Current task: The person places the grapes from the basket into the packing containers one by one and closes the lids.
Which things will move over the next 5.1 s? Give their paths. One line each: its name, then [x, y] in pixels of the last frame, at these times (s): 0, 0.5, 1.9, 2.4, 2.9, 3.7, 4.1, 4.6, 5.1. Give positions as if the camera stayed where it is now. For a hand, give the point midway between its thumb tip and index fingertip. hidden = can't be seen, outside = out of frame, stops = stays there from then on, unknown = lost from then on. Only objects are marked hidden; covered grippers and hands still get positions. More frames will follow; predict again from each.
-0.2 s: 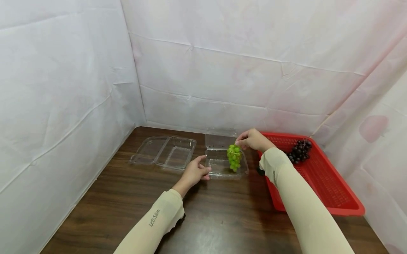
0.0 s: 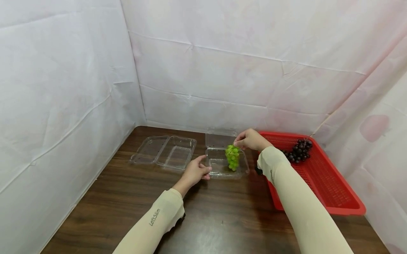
bunch of green grapes: [232, 157] [227, 159] [223, 165] [224, 168] [232, 166] stops
left hand: [208, 163] [207, 163] [207, 163] [207, 163] [206, 152] [205, 145] [204, 136] [201, 135] [201, 139]
right hand: [234, 146] [224, 150] [212, 166] [212, 161] [232, 142] [241, 144] stops

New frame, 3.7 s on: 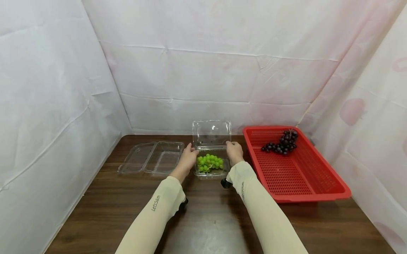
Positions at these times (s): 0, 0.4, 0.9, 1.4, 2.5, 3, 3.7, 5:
clear plastic clamshell container: [212, 162] [211, 161] [208, 160] [209, 158] [212, 153] stops
left hand: [193, 146] [190, 137] [187, 136] [187, 140] [189, 152] [192, 155] stops
right hand: [229, 142] [232, 139] [230, 138] [230, 140] [230, 147] [232, 153] [230, 158] [230, 156]

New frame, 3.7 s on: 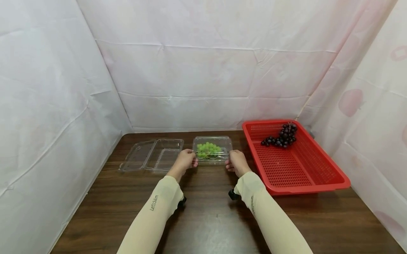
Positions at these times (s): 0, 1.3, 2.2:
right hand: [230, 153] [230, 151] [230, 143]

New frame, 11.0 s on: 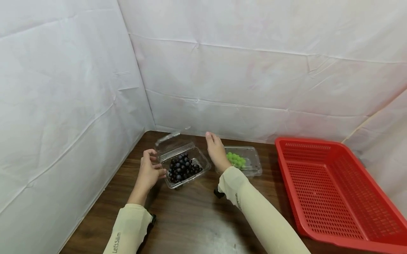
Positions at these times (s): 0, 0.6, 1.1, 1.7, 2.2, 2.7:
right hand: [205, 133] [202, 151] [202, 161] stops

